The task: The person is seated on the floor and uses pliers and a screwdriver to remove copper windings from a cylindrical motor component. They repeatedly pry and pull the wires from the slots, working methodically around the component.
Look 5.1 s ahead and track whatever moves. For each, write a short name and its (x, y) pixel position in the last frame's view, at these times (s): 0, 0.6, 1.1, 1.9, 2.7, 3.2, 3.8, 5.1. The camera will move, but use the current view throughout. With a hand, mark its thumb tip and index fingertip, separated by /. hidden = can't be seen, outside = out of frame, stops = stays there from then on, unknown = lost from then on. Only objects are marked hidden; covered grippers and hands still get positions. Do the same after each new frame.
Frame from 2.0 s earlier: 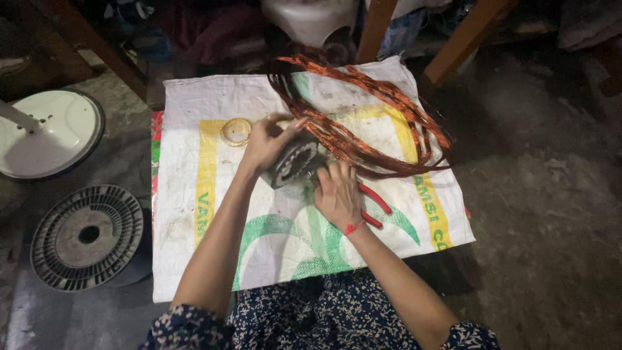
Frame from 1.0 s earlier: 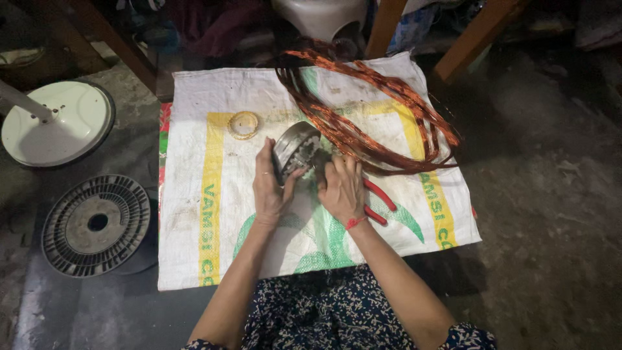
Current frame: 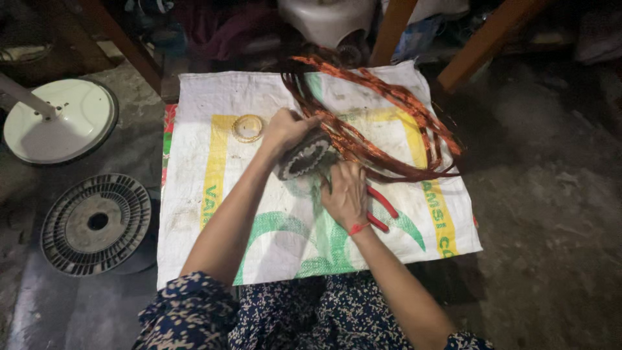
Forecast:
left hand: (320, 119)/(303, 132) (315, 108)/(295, 119) (318, 113)/(295, 118) (317, 113)/(297, 118) (321, 112)/(299, 117) (323, 114)/(309, 114) (324, 114)/(306, 118) (329, 113)/(303, 112)
right hand: (323, 180)/(333, 173) (295, 209)/(318, 171) (296, 201)/(302, 187) (296, 200)/(304, 182) (308, 201)/(310, 192) (304, 200)/(306, 189) (303, 198)/(304, 189) (325, 203)/(328, 187)

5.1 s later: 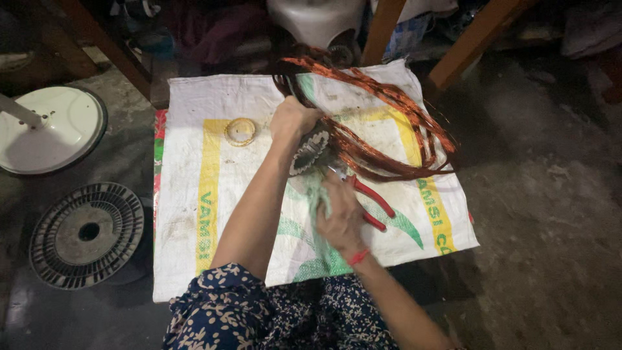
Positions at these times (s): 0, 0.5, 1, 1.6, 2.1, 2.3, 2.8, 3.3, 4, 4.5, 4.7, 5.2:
left hand: (325, 112)/(298, 111) (275, 123)/(281, 121) (298, 107)/(272, 126) (307, 104)/(286, 118) (306, 105)/(289, 120) (305, 106)/(289, 120) (302, 104)/(289, 120) (306, 104)/(292, 120) (310, 105)/(296, 118) stops
right hand: (322, 201)/(324, 185) (341, 191)/(349, 177) (324, 197)/(332, 180) (298, 206)/(302, 181) (297, 203)/(298, 193) (298, 202)/(300, 191) (299, 202)/(300, 193) (299, 199)/(302, 189) (298, 198)/(300, 189) (293, 198)/(299, 186) (291, 200)/(297, 190) (294, 193)/(300, 182)

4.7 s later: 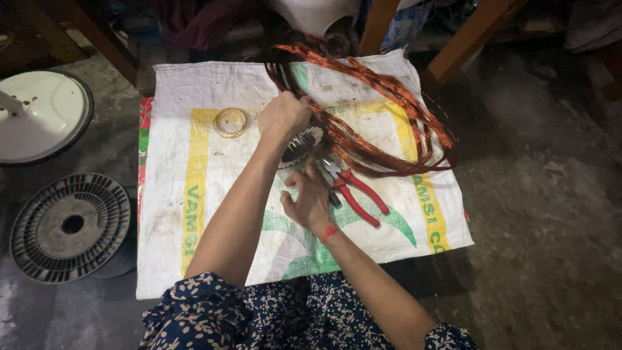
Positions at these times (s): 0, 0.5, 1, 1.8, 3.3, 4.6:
right hand: (285, 193)/(291, 183) (287, 187)/(294, 175) (291, 185)/(299, 161) (278, 199)/(279, 189) (279, 196)/(279, 168) (260, 245)/(250, 232)

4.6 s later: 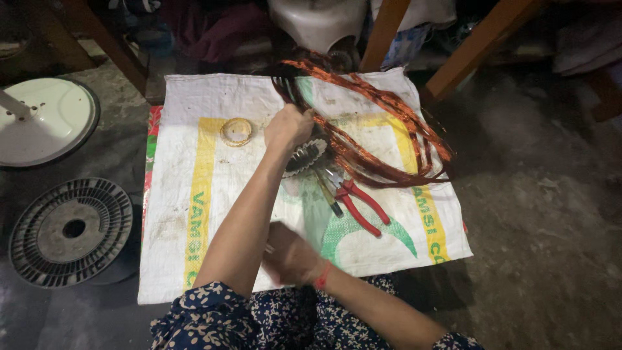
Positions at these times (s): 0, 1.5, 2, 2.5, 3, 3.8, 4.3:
cylindrical metal motor stator: (304, 153) (307, 152) (307, 150) (306, 152) (299, 149) (284, 159) (295, 157)
left hand: (312, 110)/(295, 119) (310, 109)/(297, 115) (313, 110)/(297, 115) (312, 111)/(300, 117) (261, 123)/(277, 129) (290, 110)/(276, 135) (321, 118)/(296, 119)
right hand: (263, 253)/(253, 240) (313, 151)/(325, 121) (315, 149)/(326, 126) (319, 148)/(326, 126) (313, 153)/(331, 121) (335, 148)/(336, 125) (336, 151)/(327, 131)

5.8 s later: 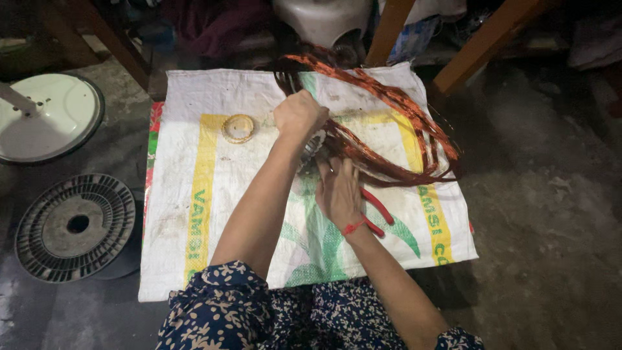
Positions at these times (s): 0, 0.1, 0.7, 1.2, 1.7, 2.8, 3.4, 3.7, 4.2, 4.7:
cylindrical metal motor stator: (310, 146) (311, 147) (303, 153) (295, 158) (300, 154) (299, 152) (299, 151) (298, 153) (296, 154) (298, 149)
yellow-green screwdriver with black end: (330, 193) (330, 193) (330, 193) (330, 193) (330, 193) (325, 186) (320, 177) (320, 176) (323, 172) (340, 178)
left hand: (322, 112)/(308, 111) (320, 112)/(308, 111) (322, 94)/(301, 116) (315, 113)/(284, 123) (325, 115)/(298, 120) (324, 113)/(298, 114) (323, 117)/(300, 118) (324, 121)/(309, 119) (320, 118)/(303, 121) (318, 111)/(298, 114)
right hand: (321, 184)/(321, 160) (320, 184)/(321, 158) (319, 180)/(322, 160) (335, 175)/(331, 157) (319, 211)/(327, 198) (330, 197)/(335, 188) (320, 187)/(321, 187) (318, 189)/(320, 189) (321, 181)/(322, 185) (338, 180)/(339, 179)

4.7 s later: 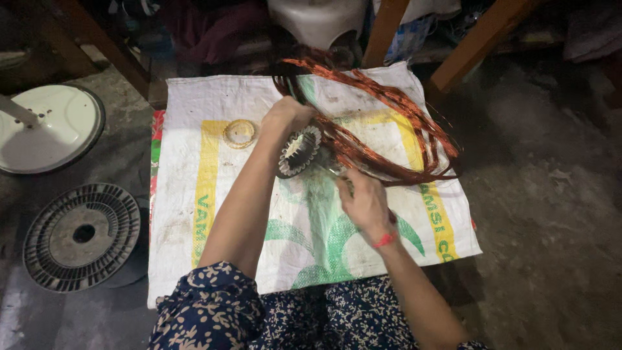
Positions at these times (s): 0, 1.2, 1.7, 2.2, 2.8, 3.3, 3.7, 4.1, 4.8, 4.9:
yellow-green screwdriver with black end: (341, 178) (321, 170) (324, 171) (339, 175) (330, 172) (328, 170) (327, 168) (341, 176) (322, 165) (321, 163)
right hand: (339, 180)/(340, 179) (324, 173)/(327, 174) (321, 169)/(327, 169) (336, 173)/(339, 168) (326, 169)/(332, 170) (325, 168)/(329, 170) (324, 166)/(332, 169) (333, 170)/(340, 173) (325, 168)/(329, 170) (326, 171)/(328, 174)

